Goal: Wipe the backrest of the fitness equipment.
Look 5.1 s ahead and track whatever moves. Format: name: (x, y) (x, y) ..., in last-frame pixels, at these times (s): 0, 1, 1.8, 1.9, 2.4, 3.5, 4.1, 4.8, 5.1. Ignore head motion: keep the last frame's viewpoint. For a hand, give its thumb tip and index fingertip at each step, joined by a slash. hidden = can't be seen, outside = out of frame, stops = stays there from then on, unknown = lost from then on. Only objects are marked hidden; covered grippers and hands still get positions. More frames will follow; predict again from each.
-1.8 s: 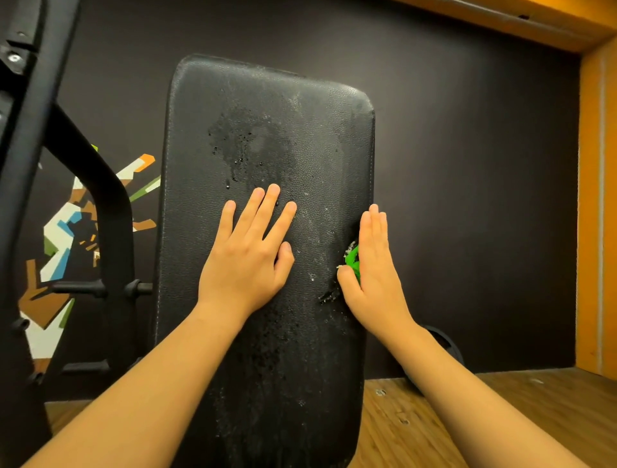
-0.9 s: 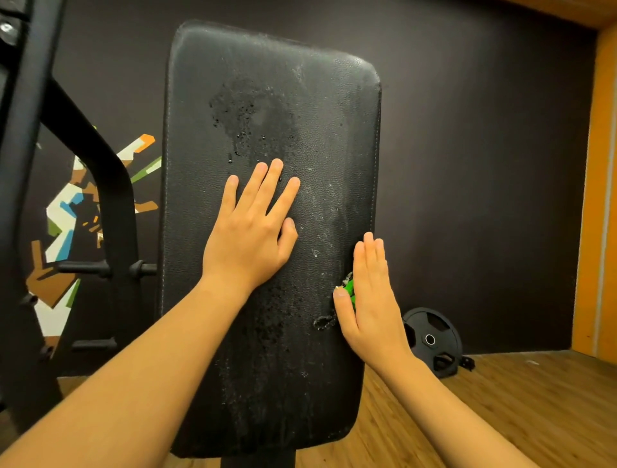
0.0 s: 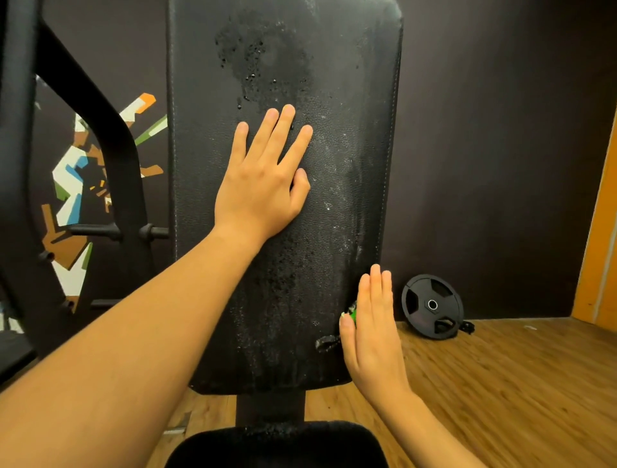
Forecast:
green scrub brush: (358, 315) (358, 351) (385, 285) (387, 227) (364, 31) (367, 62) (371, 81) (368, 82) (363, 137)
right hand: (346, 309)/(368, 270) (343, 343)/(382, 302) (365, 267)/(401, 237) (362, 215)/(406, 178) (338, 34)/outside (357, 64)/(373, 27) (359, 87)/(371, 48) (358, 88)/(372, 48) (352, 144)/(364, 104)

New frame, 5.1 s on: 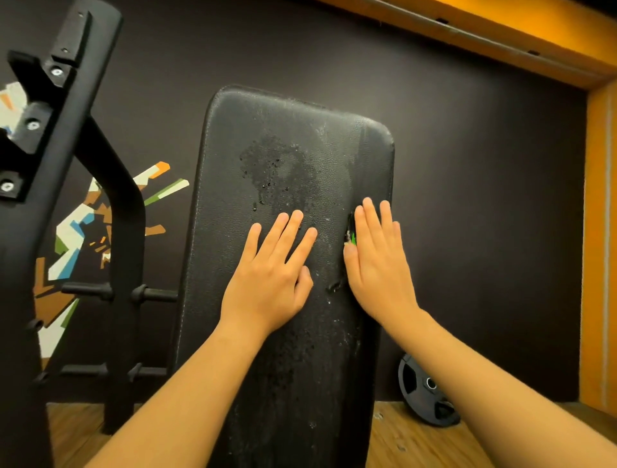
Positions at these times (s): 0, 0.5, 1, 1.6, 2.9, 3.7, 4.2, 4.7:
green scrub brush: (362, 237) (362, 242) (358, 263) (353, 294) (348, 398) (359, 269) (363, 135) (361, 155)
right hand: (351, 243)/(362, 209) (351, 246)/(364, 212) (346, 266)/(359, 232) (340, 298)/(354, 261) (325, 404)/(343, 359) (340, 277)/(349, 241) (348, 135)/(358, 108) (342, 158)/(350, 130)

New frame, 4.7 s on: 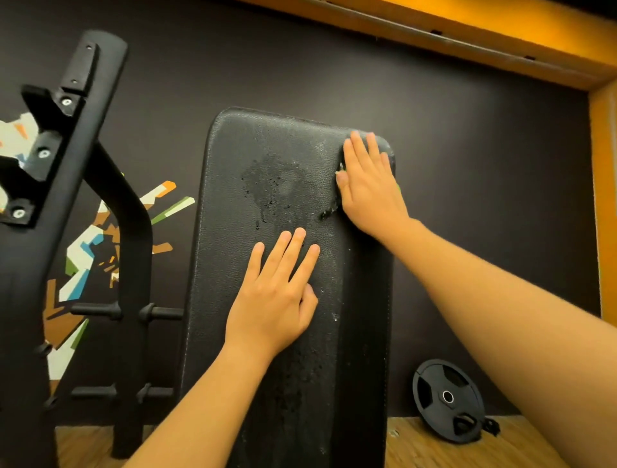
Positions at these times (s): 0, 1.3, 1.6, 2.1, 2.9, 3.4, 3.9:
green scrub brush: (362, 171) (364, 198) (369, 234) (369, 247) (368, 283) (368, 270) (365, 286)
right hand: (343, 174)/(350, 146) (340, 201)/(345, 167) (344, 236)/(348, 204) (344, 247)/(348, 213) (340, 284)/(345, 247) (341, 270)/(348, 234) (337, 291)/(343, 252)

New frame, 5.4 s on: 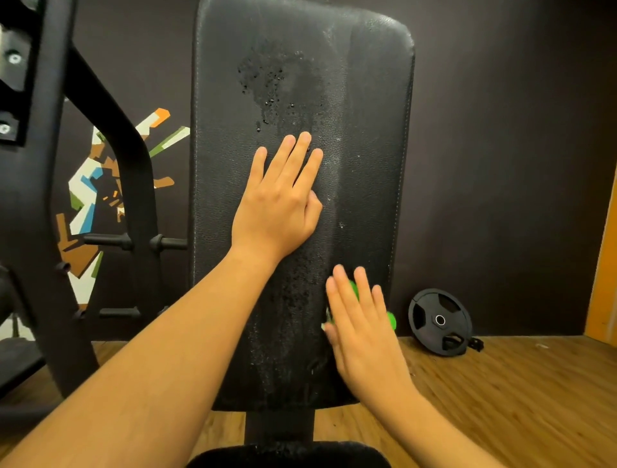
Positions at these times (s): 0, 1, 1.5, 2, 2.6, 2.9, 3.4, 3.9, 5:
green scrub brush: (360, 313) (358, 339) (358, 343) (377, 136) (369, 40) (372, 73) (375, 97) (374, 103) (368, 145)
left hand: (307, 188)/(311, 147) (306, 187)/(310, 147) (306, 187)/(310, 149) (307, 191)/(310, 149) (305, 190)/(310, 149) (306, 192)/(310, 151) (306, 192)/(309, 151) (302, 191)/(300, 145) (256, 167)/(251, 120)
right hand: (330, 321)/(335, 278) (328, 348)/(331, 304) (332, 359)/(329, 317) (356, 147)/(358, 111) (344, 48)/(348, 5) (344, 76)/(356, 34) (349, 100)/(358, 58) (348, 106)/(357, 70) (344, 153)/(346, 113)

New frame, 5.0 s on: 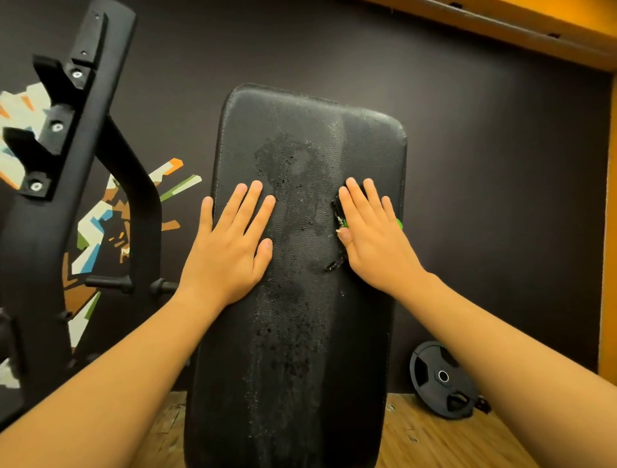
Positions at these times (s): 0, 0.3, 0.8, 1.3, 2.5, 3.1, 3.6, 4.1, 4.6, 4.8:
green scrub brush: (367, 220) (365, 221) (361, 221) (365, 261) (347, 367) (342, 437) (371, 276) (366, 136) (363, 163) (362, 139)
right hand: (345, 227)/(347, 191) (341, 226)/(349, 191) (337, 227)/(344, 190) (340, 262)/(354, 225) (319, 378)/(326, 332) (312, 456)/(317, 399) (347, 278)/(356, 243) (348, 132)/(355, 103) (340, 162)/(347, 130) (340, 133)/(352, 102)

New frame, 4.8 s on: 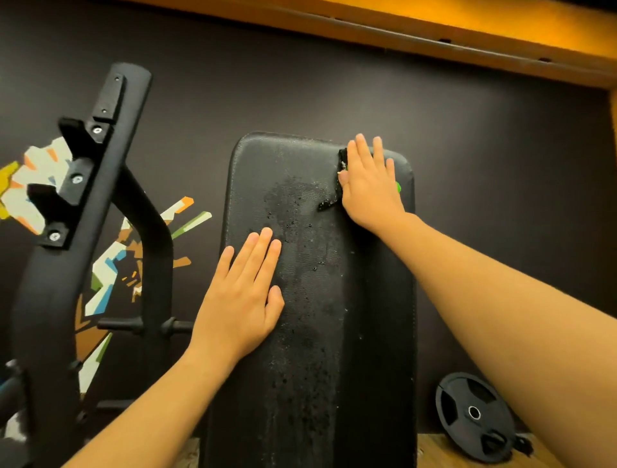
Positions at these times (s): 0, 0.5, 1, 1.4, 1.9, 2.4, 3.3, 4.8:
green scrub brush: (368, 177) (367, 204) (366, 223) (366, 204) (368, 223) (367, 255) (366, 243) (361, 343)
right hand: (347, 173)/(356, 143) (344, 203)/(347, 172) (342, 225)/(347, 191) (342, 202)/(350, 170) (343, 222)/(349, 189) (343, 257)/(348, 221) (342, 244)/(348, 210) (337, 348)/(345, 305)

